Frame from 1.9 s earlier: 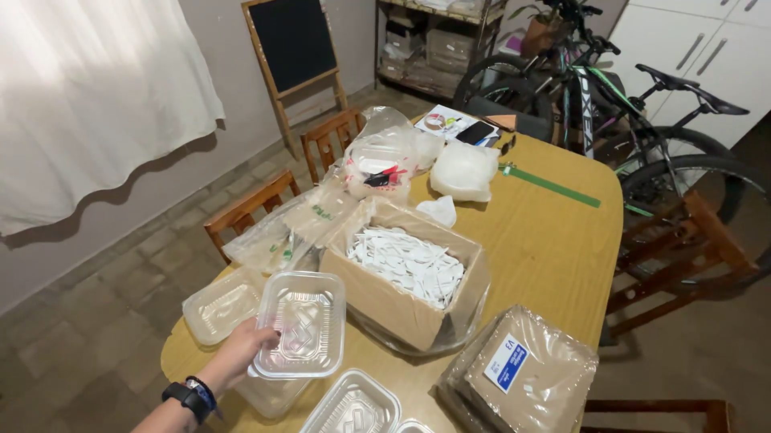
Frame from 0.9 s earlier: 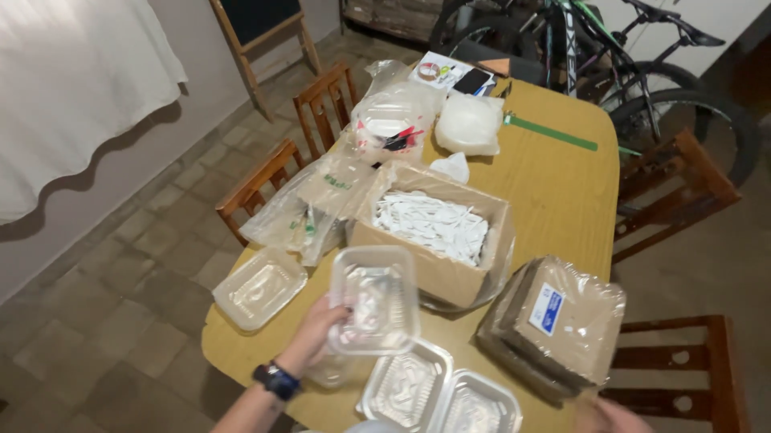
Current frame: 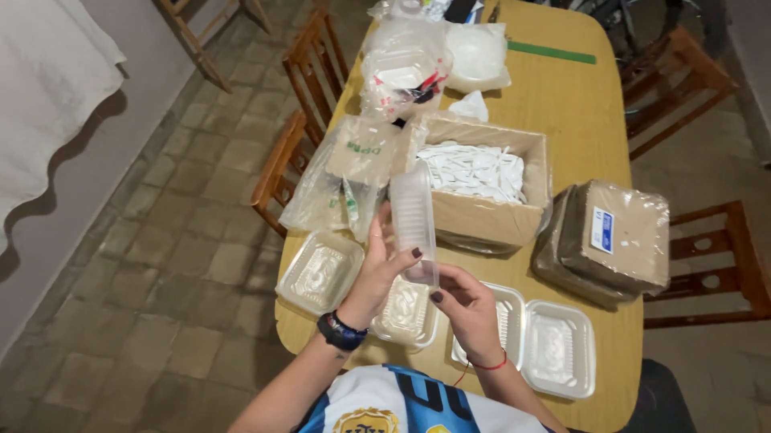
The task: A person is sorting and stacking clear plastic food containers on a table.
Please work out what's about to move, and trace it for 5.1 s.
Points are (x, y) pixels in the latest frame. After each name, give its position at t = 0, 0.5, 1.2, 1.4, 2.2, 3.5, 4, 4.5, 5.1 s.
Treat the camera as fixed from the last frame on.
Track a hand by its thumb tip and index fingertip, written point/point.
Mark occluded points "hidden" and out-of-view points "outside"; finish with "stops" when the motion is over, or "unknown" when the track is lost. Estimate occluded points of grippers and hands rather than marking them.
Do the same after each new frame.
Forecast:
clear plastic food container: (413, 225) (422, 207) (411, 224) (411, 226) (403, 222) (417, 217) (423, 223) stops
clear plastic food container: (413, 225) (422, 207) (411, 224) (411, 226) (403, 222) (417, 217) (423, 223) stops
left hand: (412, 251)/(390, 205) (425, 256)/(419, 247) (417, 271)/(367, 204) (419, 272)/(370, 207) (419, 276)/(367, 214) (412, 276)/(406, 273) stops
right hand: (432, 292)/(427, 267) (437, 289)/(435, 260) (422, 303)/(421, 274) (421, 304)/(420, 275) (425, 290)/(418, 273) (415, 283)/(421, 268) (429, 276)/(425, 264) (426, 267)/(422, 259) (426, 266)/(422, 263)

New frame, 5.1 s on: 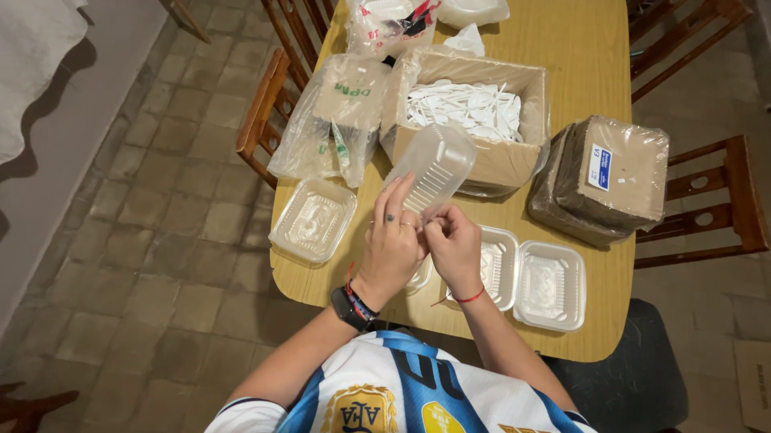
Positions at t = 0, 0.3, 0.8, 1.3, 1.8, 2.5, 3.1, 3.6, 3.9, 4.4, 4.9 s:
clear plastic food container: (432, 170) (436, 171) (439, 172) (448, 171) (448, 165) (452, 170) (453, 176) (445, 179) (433, 188) (436, 168) (440, 171)
clear plastic food container: (432, 170) (436, 171) (439, 172) (448, 171) (448, 165) (452, 170) (453, 176) (445, 179) (433, 188) (436, 168) (440, 171)
left hand: (419, 228)/(411, 226) (416, 222)/(409, 221) (417, 224)/(414, 224) (430, 235)/(428, 233) (437, 233)/(429, 231) (431, 226)/(423, 227) (426, 227)/(421, 227) (428, 230)/(422, 227) (426, 233)/(421, 227) (434, 223)/(425, 216) (426, 212)/(425, 208)
right hand: (431, 220)/(427, 216) (430, 222)/(428, 219) (434, 231)/(429, 216) (443, 231)/(435, 220) (447, 233)/(449, 217) (442, 228)/(452, 230) (443, 231)/(450, 234) (444, 228)/(450, 231) (448, 211)/(464, 190) (444, 216)/(442, 196) (432, 226)/(432, 205)

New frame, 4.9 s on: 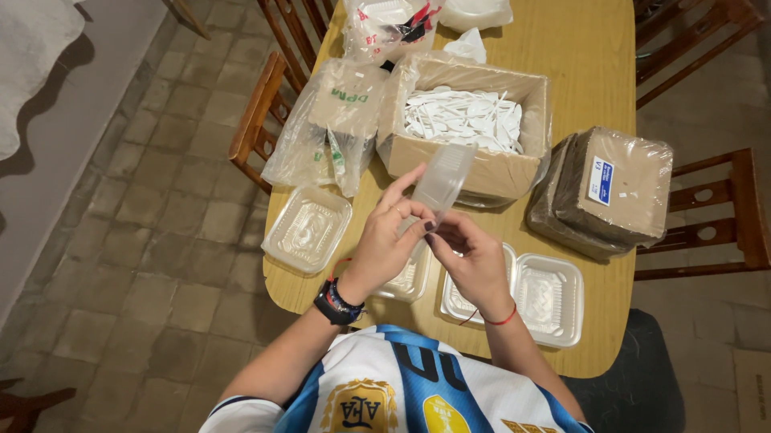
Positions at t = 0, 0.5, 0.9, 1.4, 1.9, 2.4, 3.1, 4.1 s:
clear plastic food container: (442, 182) (447, 214) (439, 244) (429, 200) (402, 188) (434, 267) (436, 273) (440, 226)
clear plastic food container: (442, 182) (447, 214) (439, 244) (429, 200) (402, 188) (434, 267) (436, 273) (440, 226)
left hand: (428, 224)/(426, 220) (424, 226)/(423, 224) (427, 247)/(428, 222) (392, 273)/(401, 282) (402, 237)/(403, 222) (404, 264)/(420, 236) (415, 253)/(423, 243) (377, 270)/(357, 187)
right hand: (433, 238)/(434, 216) (453, 238)/(462, 225) (480, 241)/(465, 220) (481, 229)/(481, 228) (418, 275)/(436, 262) (471, 218)/(465, 199) (454, 255)/(452, 245) (534, 204)/(527, 194)

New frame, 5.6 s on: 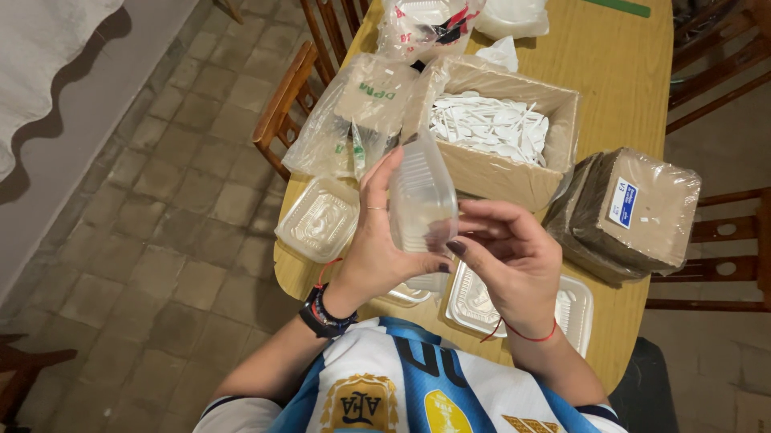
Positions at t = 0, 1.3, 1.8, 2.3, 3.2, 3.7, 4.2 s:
clear plastic food container: hidden hidden hidden hidden (418, 194) (426, 183) (546, 220)
clear plastic food container: (424, 207) (414, 195) (414, 193) (409, 189) (412, 180) (407, 180) (401, 213)
left hand: (455, 272)/(394, 152) (454, 251)/(385, 158) (447, 247)/(391, 165) (438, 234)/(390, 163) (415, 212)/(404, 219) (398, 201)/(388, 206) (351, 182)/(352, 182)
right hand: (458, 244)/(466, 206) (469, 236)/(467, 212) (467, 227)/(465, 209) (457, 219)/(455, 202) (427, 215)/(433, 201) (440, 212)/(447, 198) (602, 228)/(607, 211)

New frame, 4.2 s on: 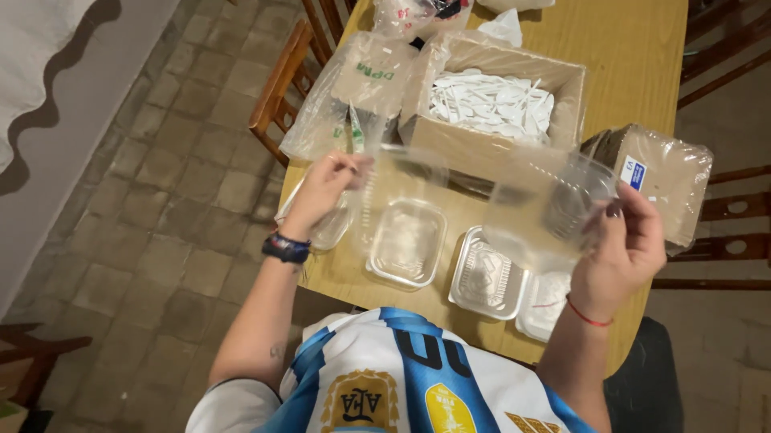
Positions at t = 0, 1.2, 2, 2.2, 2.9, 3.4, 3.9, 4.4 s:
clear plastic food container: (551, 208) (539, 259) (462, 248) (436, 235) (406, 233) (381, 253) stops
clear plastic food container: (401, 200) (415, 230) (404, 231) (404, 231) hidden hidden hidden hidden
stack of clear plastic containers: (318, 216) (318, 216) (318, 216) (318, 216) (322, 210) (321, 178) (435, 193) (464, 211)
left hand: (350, 169)/(351, 168) (388, 223)/(391, 185) (440, 242)/(423, 184) (410, 216)/(409, 177) (294, 209)/(271, 181) (282, 199)/(272, 193) (362, 203)/(370, 186) (379, 250)/(417, 179)
right hand: (612, 209)/(618, 190) (584, 259)/(588, 242) (486, 228)/(496, 198) (485, 228)/(508, 211) (434, 241)/(456, 217) (427, 228)/(451, 205) (402, 253)/(406, 236) (418, 264)/(412, 248)

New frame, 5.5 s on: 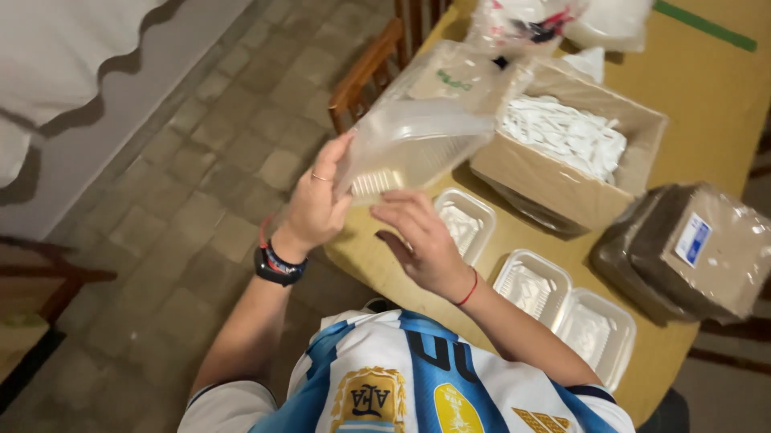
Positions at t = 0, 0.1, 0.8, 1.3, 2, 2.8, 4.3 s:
stack of clear plastic containers: (413, 149) (373, 125) (455, 147) (484, 157) (490, 163) (481, 143) (489, 210)
left hand: (343, 188)/(346, 134) (313, 182)/(305, 119) (382, 208)/(381, 126) (401, 221)/(403, 132) (405, 228)/(406, 143) (401, 215)/(392, 151) (468, 264)/(432, 151)
right hand: (379, 238)/(373, 213) (351, 274)/(341, 258) (418, 235)/(421, 212) (433, 249)/(449, 238) (450, 221)/(493, 157) (451, 275)/(461, 271) (498, 255)/(487, 229)

